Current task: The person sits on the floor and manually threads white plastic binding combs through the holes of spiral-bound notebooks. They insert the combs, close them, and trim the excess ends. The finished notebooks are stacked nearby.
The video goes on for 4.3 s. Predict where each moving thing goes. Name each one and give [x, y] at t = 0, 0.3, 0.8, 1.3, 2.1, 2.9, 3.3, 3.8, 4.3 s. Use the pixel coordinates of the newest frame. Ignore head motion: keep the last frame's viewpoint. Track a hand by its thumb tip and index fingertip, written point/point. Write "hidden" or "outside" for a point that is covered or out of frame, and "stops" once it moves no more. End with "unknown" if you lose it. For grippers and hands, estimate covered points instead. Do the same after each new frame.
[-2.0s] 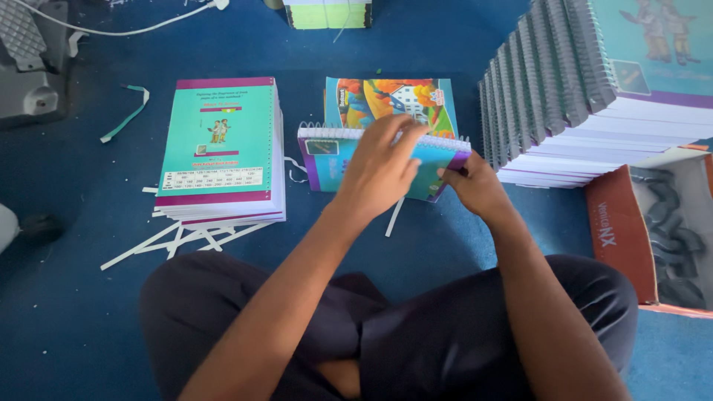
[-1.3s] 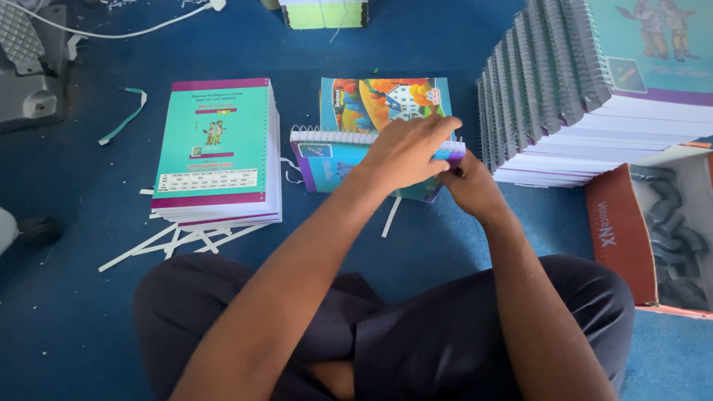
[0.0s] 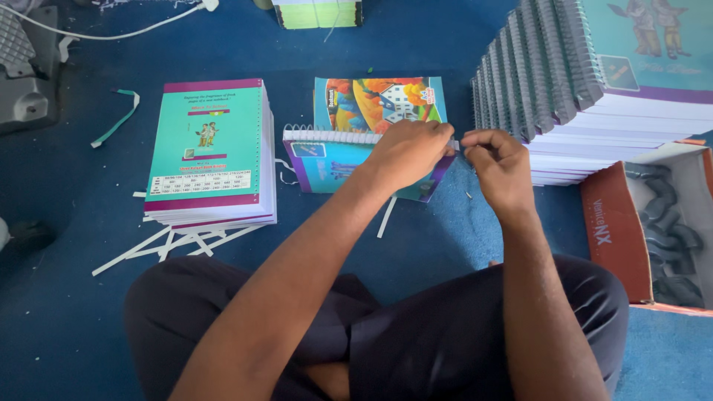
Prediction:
left hand: [450, 151]/[439, 141] [448, 152]/[441, 143] [443, 149]/[440, 137] [447, 146]/[442, 137] [443, 144]/[447, 136] [450, 150]/[453, 143] [449, 145]/[454, 146] [451, 159]/[455, 149] [455, 139]/[452, 135]
right hand: [472, 152]/[468, 144] [460, 144]/[449, 146] [461, 149]/[451, 146] [457, 149]/[450, 145] [457, 149]/[450, 147] [463, 143]/[456, 139] [462, 143]/[456, 139] [464, 144]/[455, 143] [469, 143]/[460, 142]

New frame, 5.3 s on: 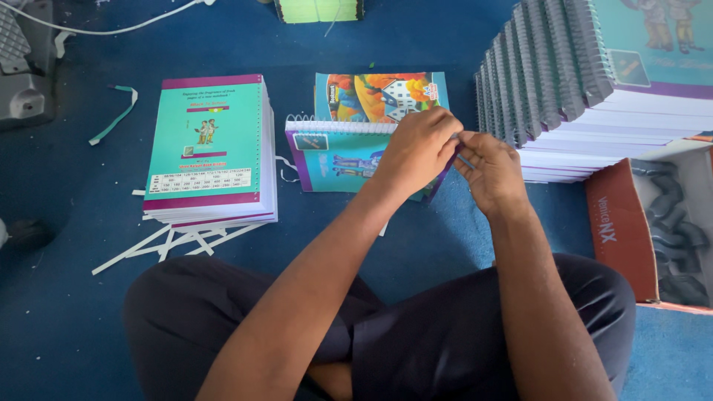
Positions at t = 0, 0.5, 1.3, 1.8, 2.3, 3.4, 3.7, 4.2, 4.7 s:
teal spiral-bound notebook with purple borders: [371, 159] [373, 162] [370, 164] [378, 167] [387, 168] [395, 165] [390, 165] [391, 169] [416, 142]
left hand: [456, 139]/[457, 131] [454, 145]/[458, 134] [449, 147]/[456, 127] [342, 150]/[333, 99] [324, 170]/[315, 141] [351, 157]/[336, 118] [412, 152]/[421, 130] [410, 161]/[412, 150] [396, 135]/[387, 113]
right hand: [473, 135]/[462, 134] [465, 135]/[461, 139] [461, 144]/[465, 129] [439, 164]/[449, 148] [441, 171]/[452, 156] [441, 172]/[443, 156] [439, 173]/[442, 156] [434, 174]/[447, 148] [461, 152]/[464, 127]

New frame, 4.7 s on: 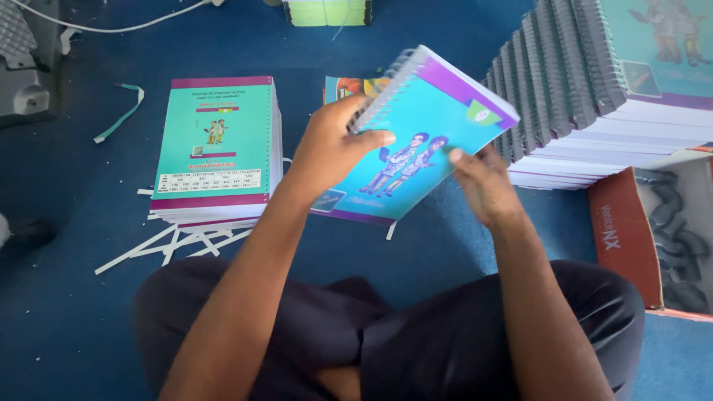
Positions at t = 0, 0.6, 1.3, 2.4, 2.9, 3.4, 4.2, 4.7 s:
teal spiral-bound notebook with purple borders: [410, 145] [401, 165] [399, 172] [402, 174] [410, 174] [450, 167] [483, 154] [630, 62]
left hand: [391, 138]/[382, 116] [355, 171]/[353, 152] [355, 182]/[352, 159] [368, 184]/[367, 162] [366, 181]/[347, 149] [348, 188]/[331, 177] [388, 149]/[397, 142] [513, 2]/[510, 15]
right hand: [454, 155]/[457, 131] [425, 176]/[434, 154] [424, 183]/[431, 160] [398, 161]/[380, 131] [423, 157]/[414, 137] [500, 151]/[494, 139] [552, 184]/[534, 169] [696, 130]/[669, 106]

